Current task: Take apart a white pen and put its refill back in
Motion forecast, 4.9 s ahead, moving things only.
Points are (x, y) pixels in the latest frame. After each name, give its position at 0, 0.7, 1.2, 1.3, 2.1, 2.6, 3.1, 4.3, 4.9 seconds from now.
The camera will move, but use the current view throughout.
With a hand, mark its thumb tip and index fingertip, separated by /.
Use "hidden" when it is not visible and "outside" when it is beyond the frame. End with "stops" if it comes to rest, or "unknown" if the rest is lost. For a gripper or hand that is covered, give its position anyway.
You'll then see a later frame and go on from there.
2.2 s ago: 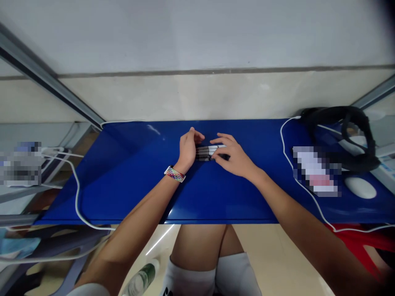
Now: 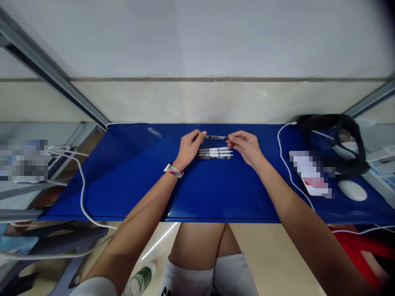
left hand: (206, 131)/(202, 144) (203, 128)/(198, 146) (202, 127)/(197, 148) (201, 127)/(197, 147) (211, 138)/(208, 136) (204, 132)/(205, 142) (201, 129)/(202, 143) (200, 132)/(200, 130) (199, 130)/(198, 131)
right hand: (228, 137)/(230, 137) (226, 139)/(231, 138) (226, 137)/(227, 134) (227, 138)/(227, 135) (230, 134)/(231, 132) (230, 134)/(230, 132) (230, 134)/(231, 132) (241, 131)/(242, 130) (243, 131)/(243, 128)

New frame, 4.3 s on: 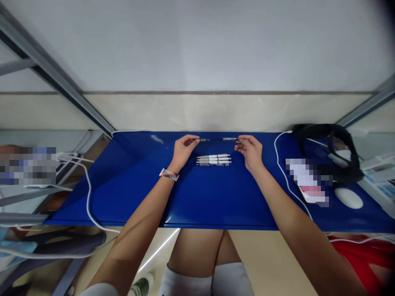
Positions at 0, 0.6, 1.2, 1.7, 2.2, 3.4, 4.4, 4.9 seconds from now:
left hand: (200, 140)/(200, 138) (199, 139)/(198, 139) (198, 137)/(198, 139) (204, 139)/(200, 153) (206, 141)/(206, 140) (209, 147)/(206, 146) stops
right hand: (239, 139)/(240, 138) (241, 139)/(241, 137) (242, 139)/(242, 137) (228, 144)/(229, 141) (228, 144)/(228, 142) (233, 141)/(229, 140) (238, 138)/(229, 138) (235, 139)/(233, 139)

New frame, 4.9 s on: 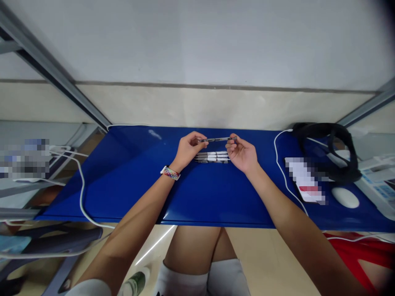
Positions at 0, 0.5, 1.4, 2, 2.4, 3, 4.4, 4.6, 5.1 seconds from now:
dark translucent pen: (217, 140) (218, 138) (218, 138) (216, 139) (218, 137) (214, 142) (214, 151) (214, 152) (209, 153)
left hand: (209, 143)/(206, 141) (208, 143)/(205, 140) (208, 143)/(206, 140) (208, 143)/(205, 140) (208, 142)/(204, 139) (206, 143)/(209, 141) (204, 151)/(209, 153) (205, 151)/(209, 153) (206, 145)/(208, 152)
right hand: (235, 136)/(233, 136) (238, 138)/(233, 134) (238, 138)/(233, 133) (236, 138)/(233, 135) (238, 133)/(231, 132) (222, 143)/(220, 140) (225, 151)/(220, 151) (226, 150)/(220, 149) (211, 169)/(208, 172)

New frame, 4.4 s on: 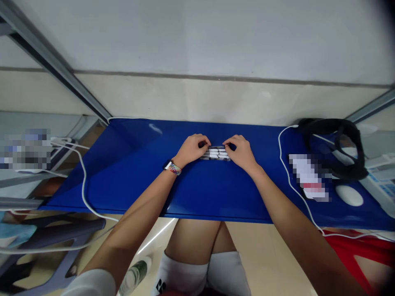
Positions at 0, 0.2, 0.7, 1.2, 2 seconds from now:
gray-grip pen: (215, 160) (215, 160) (214, 162) (211, 169) (216, 160)
left hand: (206, 146)/(211, 148) (207, 146)/(211, 148) (208, 140)/(210, 147) (207, 137)/(209, 145) (205, 128)/(209, 142)
right hand: (227, 146)/(222, 146) (228, 146)/(222, 145) (213, 164)/(209, 167) (214, 167)/(214, 164) (216, 162)/(216, 163)

